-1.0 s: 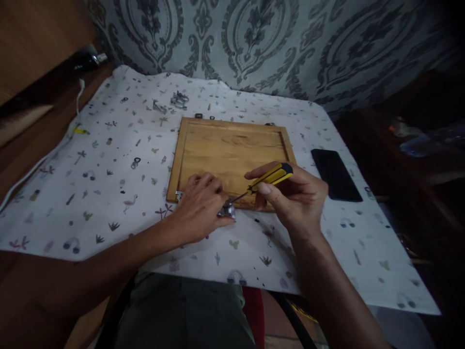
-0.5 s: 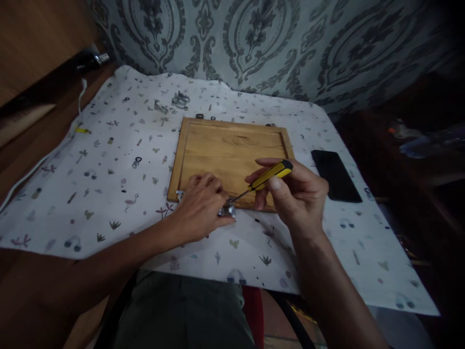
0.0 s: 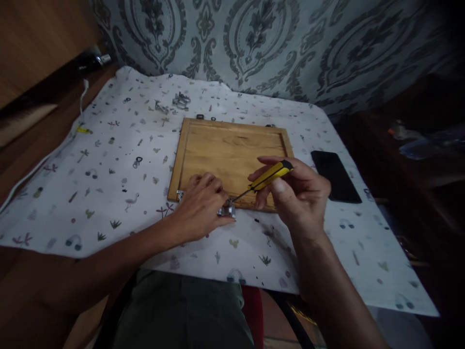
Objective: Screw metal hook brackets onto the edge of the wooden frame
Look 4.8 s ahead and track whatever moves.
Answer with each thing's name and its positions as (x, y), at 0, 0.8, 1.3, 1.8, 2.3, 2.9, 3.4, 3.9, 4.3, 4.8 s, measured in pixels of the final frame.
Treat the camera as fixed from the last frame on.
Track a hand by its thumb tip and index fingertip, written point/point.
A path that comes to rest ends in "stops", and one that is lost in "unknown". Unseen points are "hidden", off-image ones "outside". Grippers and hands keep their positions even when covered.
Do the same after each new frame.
right hand: (266, 181)/(259, 165) (259, 181)/(255, 172) (265, 179)/(254, 164) (263, 185)/(261, 169) (258, 189)/(264, 179) (263, 185)/(269, 178) (264, 185)/(270, 179) (259, 186)/(261, 180) (262, 184)/(252, 167) (260, 188)/(254, 167)

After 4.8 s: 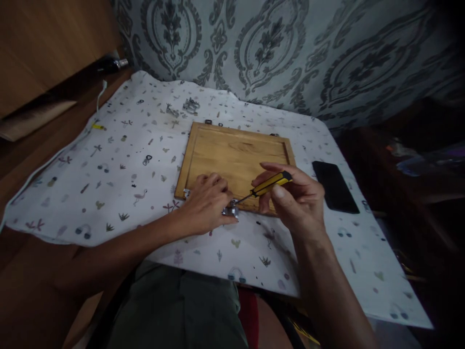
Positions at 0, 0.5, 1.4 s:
right hand: (267, 188)/(261, 170) (267, 189)/(266, 176) (259, 183)/(261, 182)

